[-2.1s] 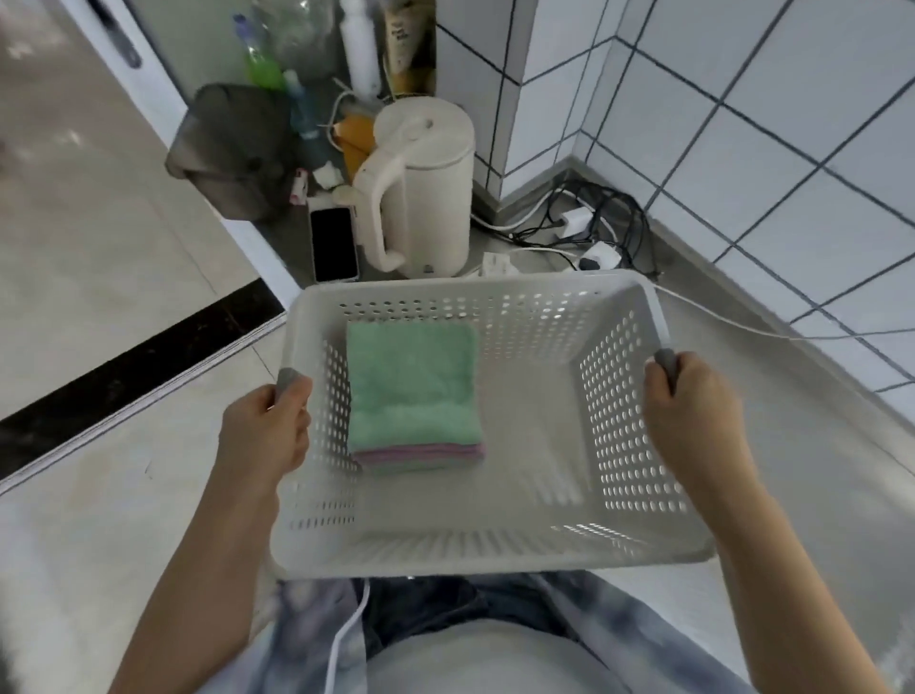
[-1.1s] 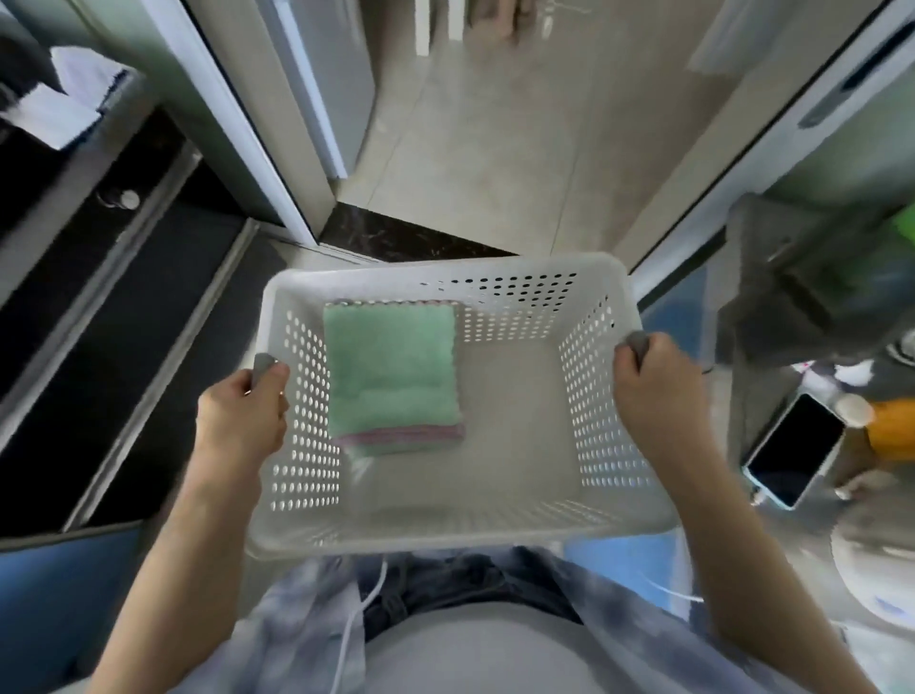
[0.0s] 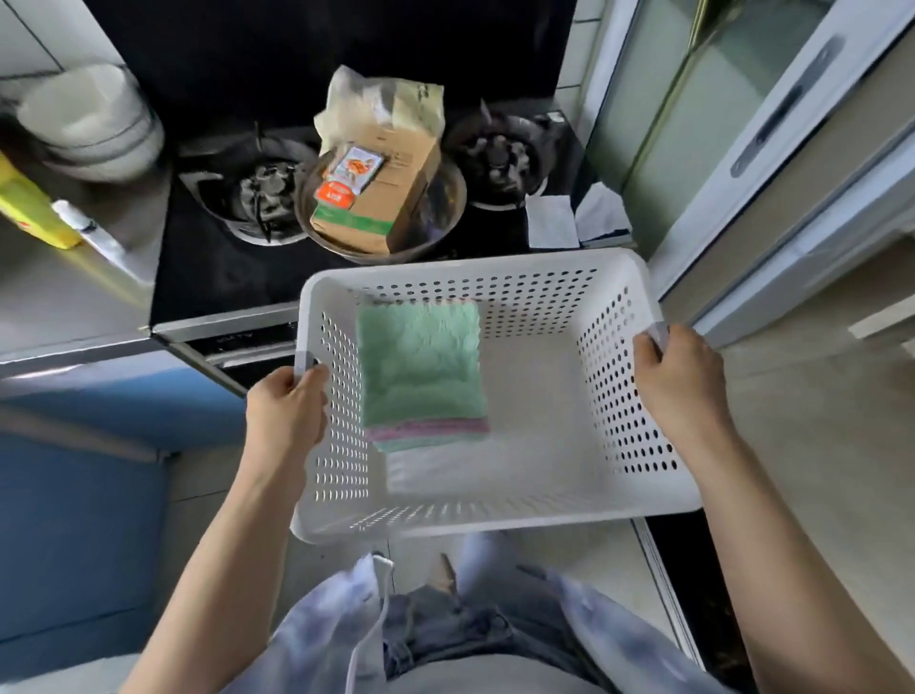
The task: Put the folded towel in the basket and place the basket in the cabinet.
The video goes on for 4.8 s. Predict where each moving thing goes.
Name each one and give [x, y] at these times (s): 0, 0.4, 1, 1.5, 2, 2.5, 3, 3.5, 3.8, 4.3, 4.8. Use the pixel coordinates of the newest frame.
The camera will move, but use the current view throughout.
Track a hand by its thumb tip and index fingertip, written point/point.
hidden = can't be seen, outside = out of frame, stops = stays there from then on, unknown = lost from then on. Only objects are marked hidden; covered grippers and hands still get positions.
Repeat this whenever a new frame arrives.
white perforated plastic basket: [489, 395] [477, 236] outside outside outside outside outside outside outside outside outside
left hand: [319, 372]/[313, 388] [313, 233]/[313, 238] outside outside unknown
right hand: [650, 328]/[656, 350] [623, 159]/[627, 180] outside outside outside outside outside unknown

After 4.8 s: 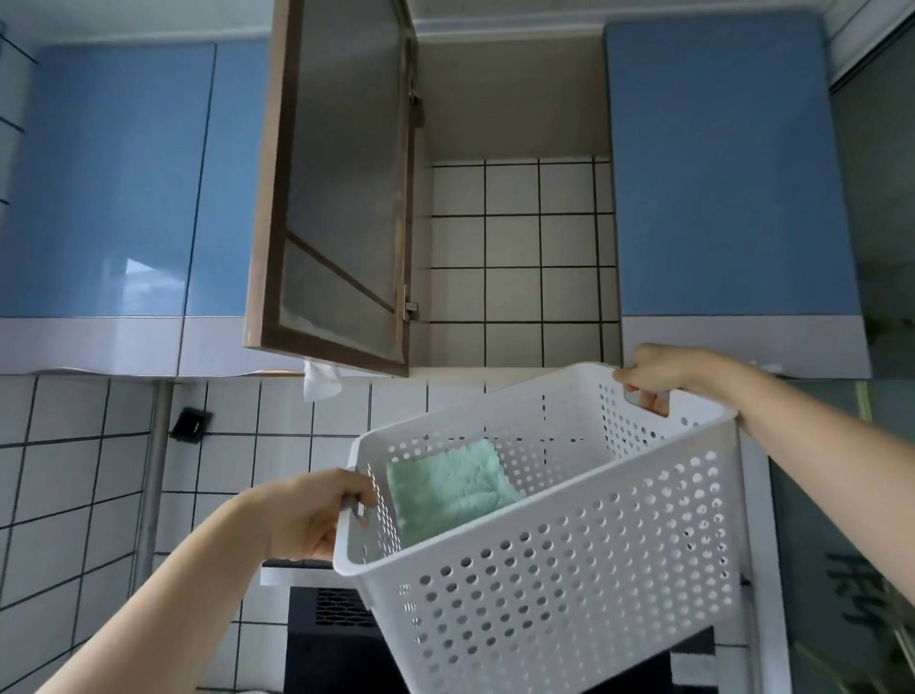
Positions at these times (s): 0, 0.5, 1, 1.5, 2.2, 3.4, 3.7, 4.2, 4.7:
white perforated plastic basket: [543, 532] [518, 495] [547, 432] [531, 419] [509, 357] [508, 291] [498, 286] [492, 304] [486, 309]
left hand: [375, 511]/[376, 517] [340, 493]/[358, 474] [433, 429]/[444, 415] [440, 394]/[451, 381] [489, 341]/[487, 348] [504, 345]/[498, 295] [486, 347]/[459, 294] [468, 355]/[463, 311] [470, 372]/[442, 333]
right hand: [616, 375]/[633, 391] [674, 303]/[649, 315] [634, 369]/[639, 317] [617, 336]/[613, 294] [601, 338]/[589, 303] [556, 296]/[591, 249] [518, 343]/[562, 280] [520, 358]/[546, 295] [514, 358]/[535, 299]

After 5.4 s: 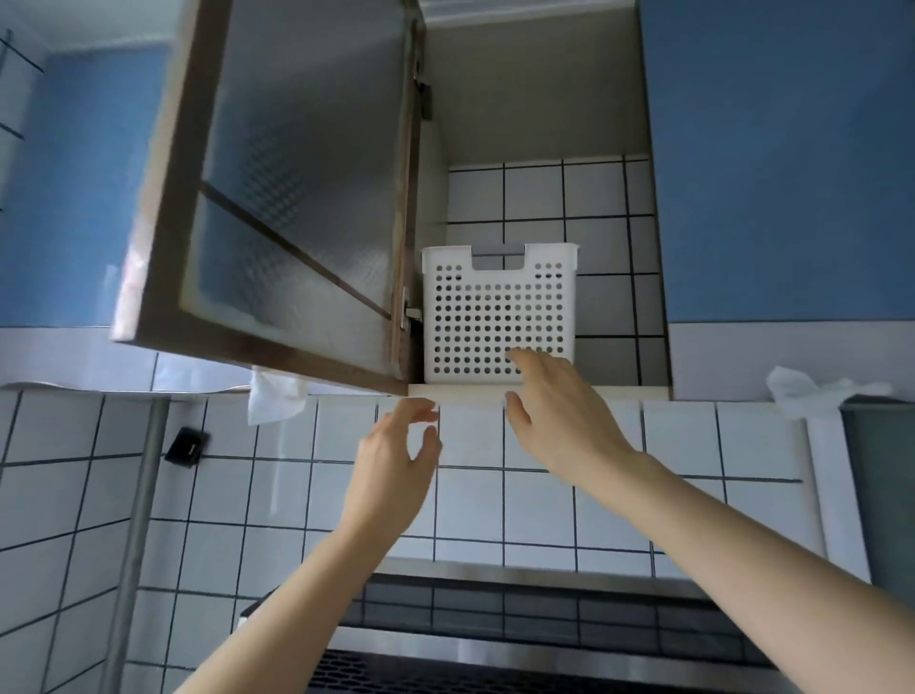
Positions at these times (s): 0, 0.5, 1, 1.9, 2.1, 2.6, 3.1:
blue cabinet door: [290, 179] [290, 179] [353, 94] [534, 190] [528, 201] [528, 216] [532, 216]
left hand: [432, 424]/[436, 400] [198, 423]/[221, 408] [314, 391]/[317, 370] [571, 404]/[565, 401] [563, 435]/[565, 403] [559, 422]/[566, 402] [571, 434]/[568, 392]
right hand: [513, 388]/[510, 351] [234, 330]/[228, 283] [244, 298]/[256, 299] [670, 407]/[692, 385] [654, 432]/[675, 396] [653, 411]/[669, 389] [663, 422]/[671, 395]

